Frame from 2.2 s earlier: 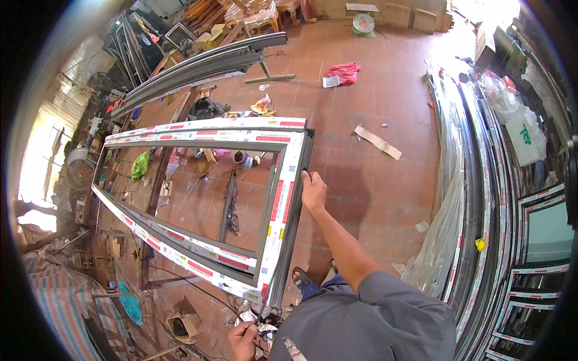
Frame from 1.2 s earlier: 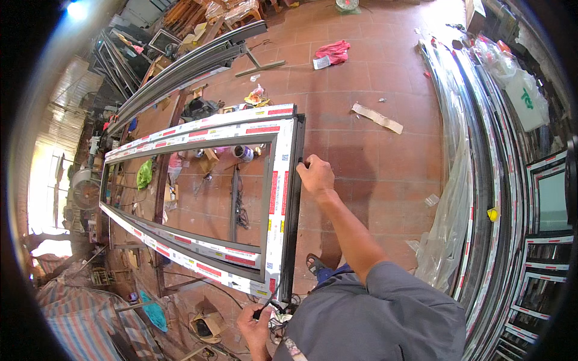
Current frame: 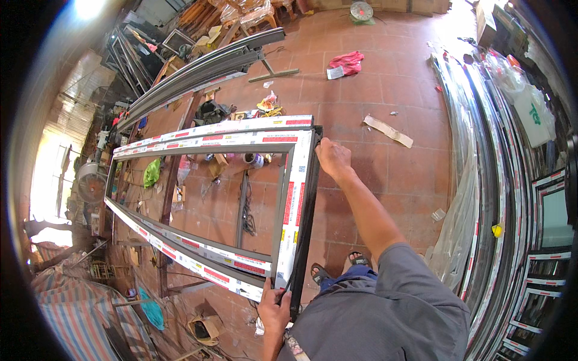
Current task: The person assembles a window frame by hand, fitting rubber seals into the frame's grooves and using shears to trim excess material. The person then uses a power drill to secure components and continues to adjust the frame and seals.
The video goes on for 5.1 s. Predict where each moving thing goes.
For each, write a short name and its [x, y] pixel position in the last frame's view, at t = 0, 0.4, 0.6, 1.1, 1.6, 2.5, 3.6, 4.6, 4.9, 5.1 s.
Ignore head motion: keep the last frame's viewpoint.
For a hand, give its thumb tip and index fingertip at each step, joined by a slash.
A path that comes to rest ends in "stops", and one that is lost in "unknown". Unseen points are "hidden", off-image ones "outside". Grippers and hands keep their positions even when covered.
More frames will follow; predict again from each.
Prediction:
black rubber seal strip: [299, 271] [302, 260] [303, 261] [303, 260] [320, 246] [315, 259] [311, 263] [308, 264] [307, 264] [305, 267]
left hand: [288, 294]/[280, 292] [295, 288]/[288, 287] [294, 288]/[288, 288] [297, 288]/[292, 286] [315, 294]/[312, 291] [310, 289]/[305, 289] [308, 288]/[303, 289] stops
right hand: [319, 146]/[325, 149] [322, 139]/[326, 145] [320, 139]/[317, 149] [318, 145]/[323, 155] [318, 150]/[322, 158] [320, 151]/[321, 160] [320, 174]/[318, 178] [321, 159]/[319, 164] [319, 157]/[320, 164] [318, 152]/[319, 158]

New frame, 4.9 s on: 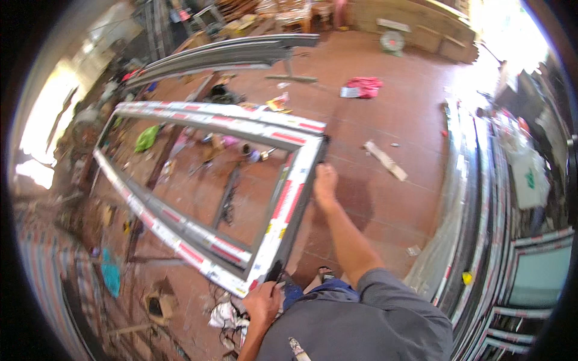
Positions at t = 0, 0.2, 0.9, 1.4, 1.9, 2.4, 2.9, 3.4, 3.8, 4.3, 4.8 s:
right hand: [319, 166]/[318, 172] [320, 161]/[318, 166] [322, 151]/[321, 157] [316, 170]/[314, 177] [316, 166]/[315, 172] [315, 169]/[313, 173] [323, 147]/[322, 154] [317, 169]/[315, 174] [316, 165]/[317, 172] [311, 184]/[309, 194] [308, 194]/[305, 202]

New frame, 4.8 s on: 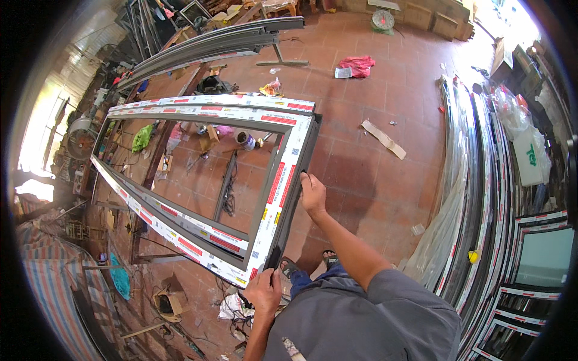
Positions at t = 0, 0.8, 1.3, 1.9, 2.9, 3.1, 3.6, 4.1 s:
black rubber seal strip: [280, 251] [282, 251] [283, 253] [282, 251] [282, 254] [281, 254] [280, 261] [235, 301]
left hand: [276, 272]/[272, 271] [278, 270]/[273, 270] [280, 271]/[275, 270] [278, 270]/[275, 269] [279, 273]/[277, 266] [279, 273]/[277, 265] [282, 280]/[278, 273] [271, 299]/[267, 299]
right hand: [305, 176]/[303, 184] [300, 187]/[295, 194] [297, 200]/[294, 208] [294, 211]/[292, 217] [290, 230]/[289, 235] [288, 235]/[289, 242] [287, 244]/[286, 250] [287, 249]/[287, 256]

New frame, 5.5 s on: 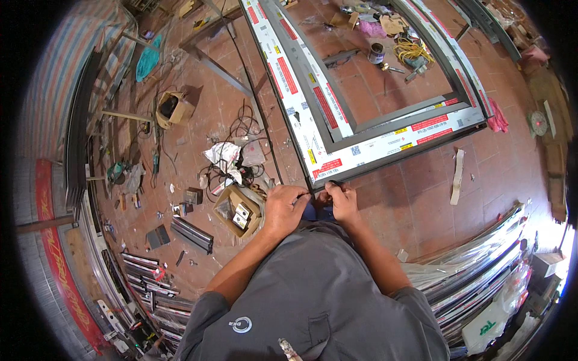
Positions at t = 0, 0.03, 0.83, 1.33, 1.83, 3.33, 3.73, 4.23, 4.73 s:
black rubber seal strip: [275, 167] [275, 166] [284, 164] [281, 164] [280, 167] [288, 156] stops
left hand: [306, 197]/[305, 193] [306, 197]/[305, 193] [309, 191]/[308, 188] [312, 188]/[306, 190] [306, 193]/[301, 194] [304, 187]/[299, 188] stops
right hand: [327, 186]/[322, 189] [327, 186]/[322, 190] [319, 186]/[317, 185] [318, 186]/[316, 185] [354, 173]/[353, 174] [452, 129]/[446, 132] [433, 136]/[425, 135] [463, 121]/[454, 122] [460, 121]/[452, 121]

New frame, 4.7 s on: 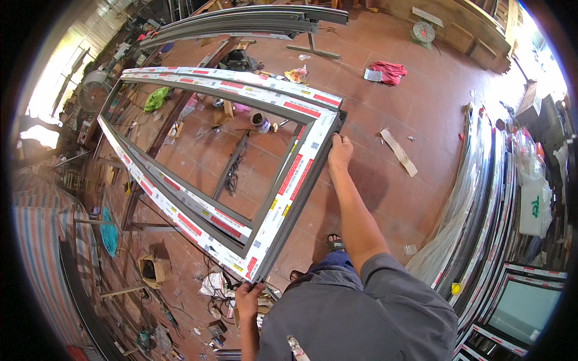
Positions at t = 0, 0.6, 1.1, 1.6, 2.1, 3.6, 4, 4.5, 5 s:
black rubber seal strip: [231, 276] [225, 279] [234, 283] [247, 258] [241, 256] [233, 273] [233, 271] stops
left hand: [261, 285]/[261, 285] [261, 285]/[258, 288] [269, 285]/[263, 291] [274, 274]/[271, 275] [279, 267]/[275, 264] [268, 279]/[269, 277] [267, 281]/[266, 278] stops
right hand: [337, 134]/[334, 140] [347, 118]/[344, 120] [350, 120]/[348, 128] [324, 173]/[322, 178] [294, 232]/[295, 238] [309, 204]/[306, 209] [315, 190]/[311, 195] [333, 152]/[330, 157] [343, 122]/[344, 123]

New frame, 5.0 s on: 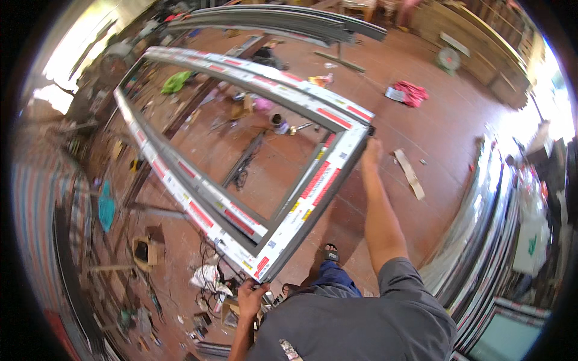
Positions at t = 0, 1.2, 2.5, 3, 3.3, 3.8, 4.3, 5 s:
black rubber seal strip: [232, 271] [246, 256] [253, 121] stops
left hand: [265, 287]/[263, 284] [283, 275]/[279, 273] outside/[116, 359] [79, 315]/[70, 295] [87, 301]/[78, 283] [99, 241]/[103, 239] [108, 225]/[110, 225] [105, 195]/[106, 196]
right hand: [360, 142]/[361, 143] [306, 239]/[300, 240] [289, 277]/[296, 278] [194, 236]/[200, 239] [195, 226]/[200, 227] [182, 237]/[188, 239] [158, 211]/[163, 214] [109, 146]/[111, 149]

